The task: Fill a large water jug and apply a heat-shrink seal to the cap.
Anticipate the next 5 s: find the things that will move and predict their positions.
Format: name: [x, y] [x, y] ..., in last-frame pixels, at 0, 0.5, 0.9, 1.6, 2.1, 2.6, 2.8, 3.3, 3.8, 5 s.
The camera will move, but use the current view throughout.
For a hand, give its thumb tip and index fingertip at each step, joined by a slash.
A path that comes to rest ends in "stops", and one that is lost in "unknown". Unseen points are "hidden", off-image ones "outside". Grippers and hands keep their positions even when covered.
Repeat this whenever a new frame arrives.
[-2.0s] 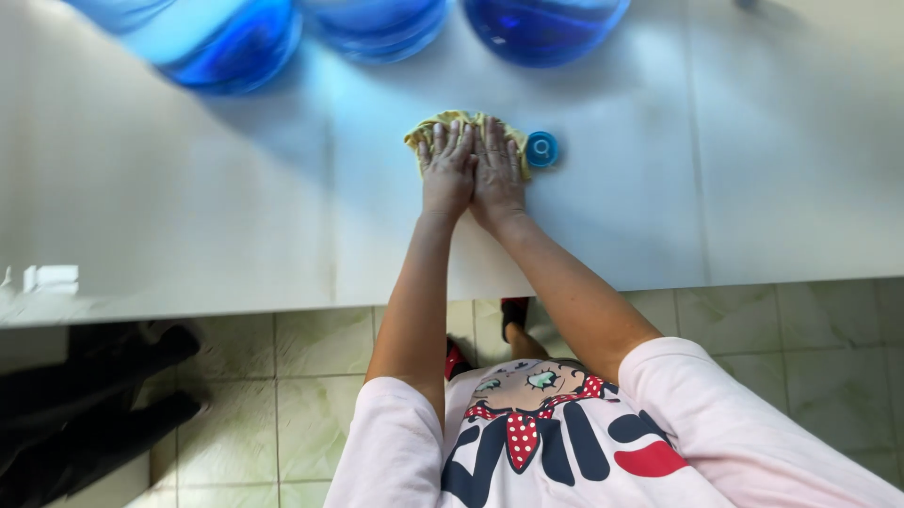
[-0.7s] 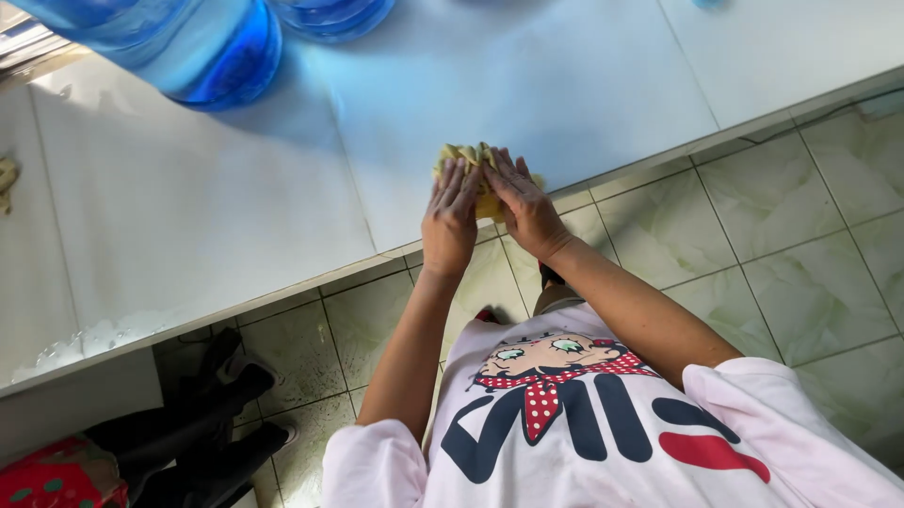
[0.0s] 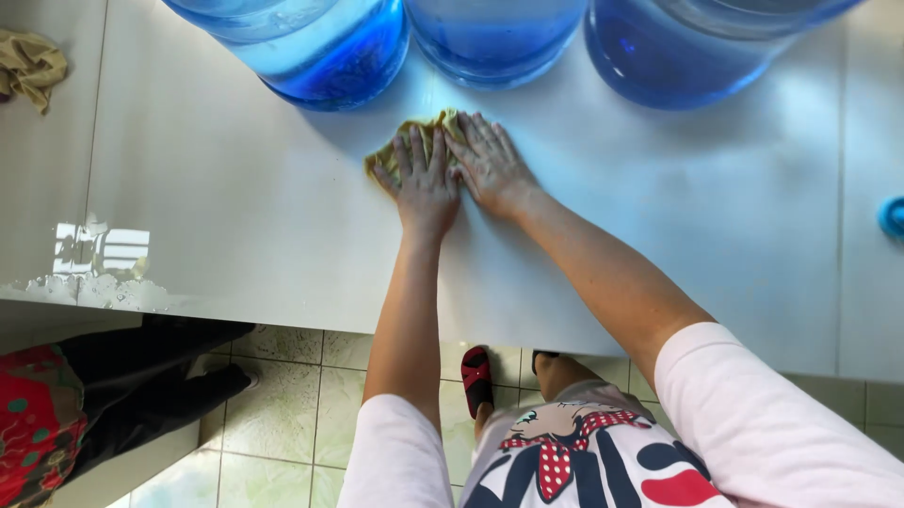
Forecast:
yellow cleaning cloth: [421, 145] [435, 216] [449, 240] [445, 168] [595, 279] [584, 163] [576, 101] [549, 112] [713, 240] outside
left hand: [456, 171]/[435, 134] [455, 242]/[448, 211] [439, 266]/[416, 232] [448, 198]/[436, 166] [608, 304]/[589, 269] [586, 189]/[575, 152] [572, 126]/[564, 88] [549, 143]/[540, 106] [717, 264]/[701, 223] outside
right hand: [457, 173]/[447, 132] [474, 250]/[460, 214] [445, 269]/[442, 229] [457, 204]/[447, 171] [624, 320]/[611, 292] [586, 214]/[589, 168] [574, 151]/[580, 102] [558, 162]/[560, 118] [724, 287]/[724, 246] outside

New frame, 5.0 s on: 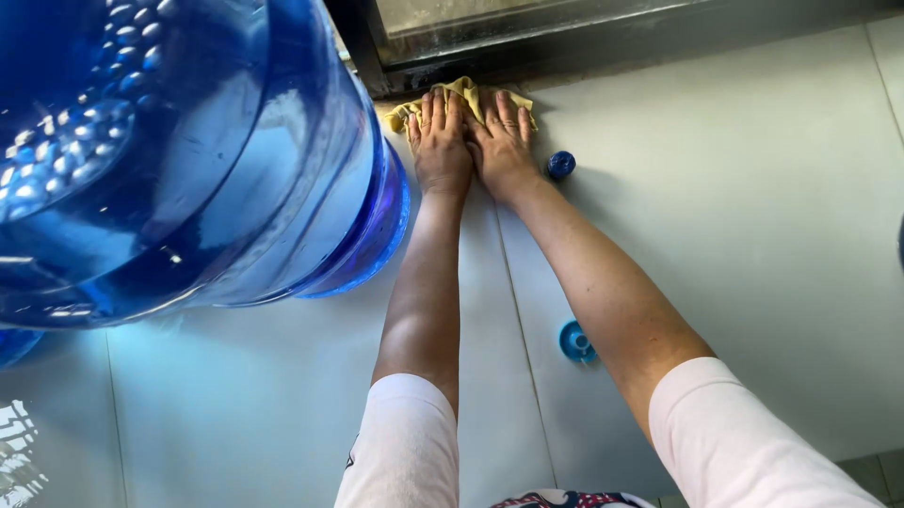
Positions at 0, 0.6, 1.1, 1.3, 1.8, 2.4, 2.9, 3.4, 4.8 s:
yellow cleaning cloth: [462, 106] [462, 103] [454, 93] [460, 86] [461, 75] [462, 123] [468, 158] [476, 211] [676, 334]
light blue round jug cap: [578, 340] [578, 340] [578, 340] [578, 340] [578, 340] [578, 340] [578, 340] [578, 340] [719, 344]
left hand: [460, 133]/[450, 92] [454, 107]/[438, 98] [462, 122]/[452, 84] [453, 97]/[453, 83] [448, 82]/[449, 79] [463, 146]/[457, 115] [453, 93]/[457, 90] [457, 220]/[440, 212] [651, 342]/[671, 317]
right hand: [467, 138]/[467, 106] [482, 108]/[464, 90] [486, 110]/[455, 81] [473, 92]/[453, 77] [470, 76]/[463, 78] [472, 141]/[459, 131] [470, 83]/[471, 90] [495, 200]/[490, 178] [702, 339]/[701, 331]

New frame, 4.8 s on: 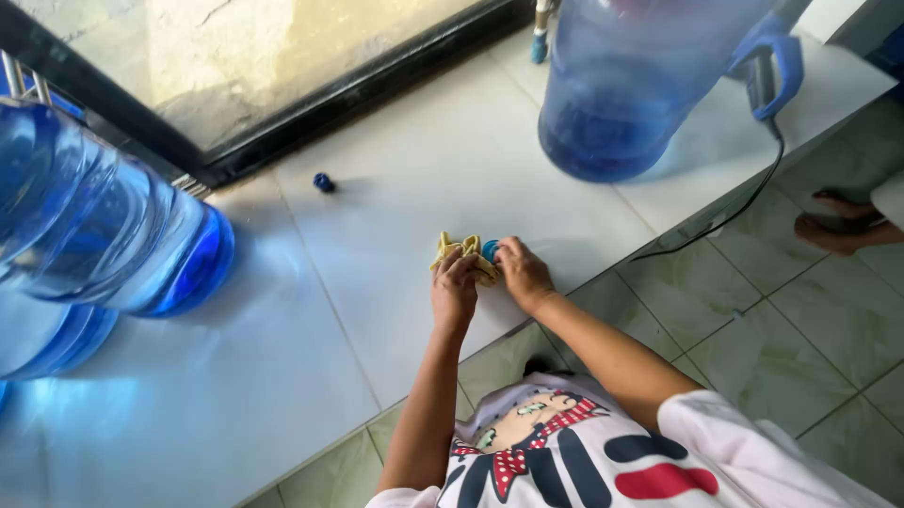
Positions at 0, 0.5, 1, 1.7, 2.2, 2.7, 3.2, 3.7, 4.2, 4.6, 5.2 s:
yellow cleaning cloth: [463, 257] [465, 213] [465, 213] [463, 233] [413, 299] [348, 336] [382, 346] [348, 280] [298, 199] [332, 275] [411, 362]
light blue round jug cap: [492, 251] [598, 40] hidden hidden hidden hidden hidden hidden hidden hidden hidden
left hand: [469, 277]/[468, 252] [593, 56]/[597, 18] [602, 30]/[590, 27] [415, 244]/[416, 245] [368, 314]/[343, 314] [270, 366]/[238, 370] [359, 341]/[325, 324] [360, 289]/[338, 265] [306, 217]/[287, 200] [355, 293]/[337, 271] [429, 380]/[414, 350]
right hand: [497, 259]/[495, 254] [606, 65]/[616, 47] [650, 22]/outside [508, 232]/[509, 216] [439, 289]/[443, 266] [426, 293]/[413, 284] [432, 287]/[423, 257] [368, 298]/[355, 268] [304, 216]/[295, 192] [364, 297]/[352, 265] [452, 375]/[445, 339]

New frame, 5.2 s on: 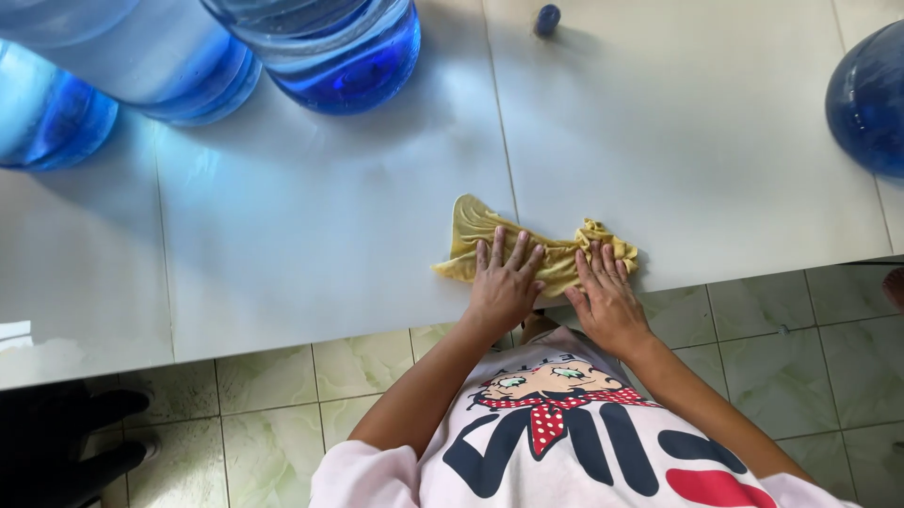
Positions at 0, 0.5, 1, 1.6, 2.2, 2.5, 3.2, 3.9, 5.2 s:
yellow cleaning cloth: [534, 255] [551, 84] [497, 33] [676, 23] [598, 179] [541, 203] [722, 153] [590, 163] outside
left hand: [540, 280]/[537, 244] [559, 106]/[553, 74] [532, 61]/[529, 24] [655, 66]/[699, 18] [542, 199]/[593, 195] [510, 240]/[545, 220] [691, 170]/[738, 155] [535, 181]/[576, 172] outside
right hand: [569, 287]/[577, 249] [569, 91]/[568, 53] [497, 29]/[473, 1] [706, 26]/outside [610, 210]/[639, 190] [565, 227]/[597, 207] [747, 163]/[787, 148] [591, 181]/[623, 156] [658, 5]/[667, 5]

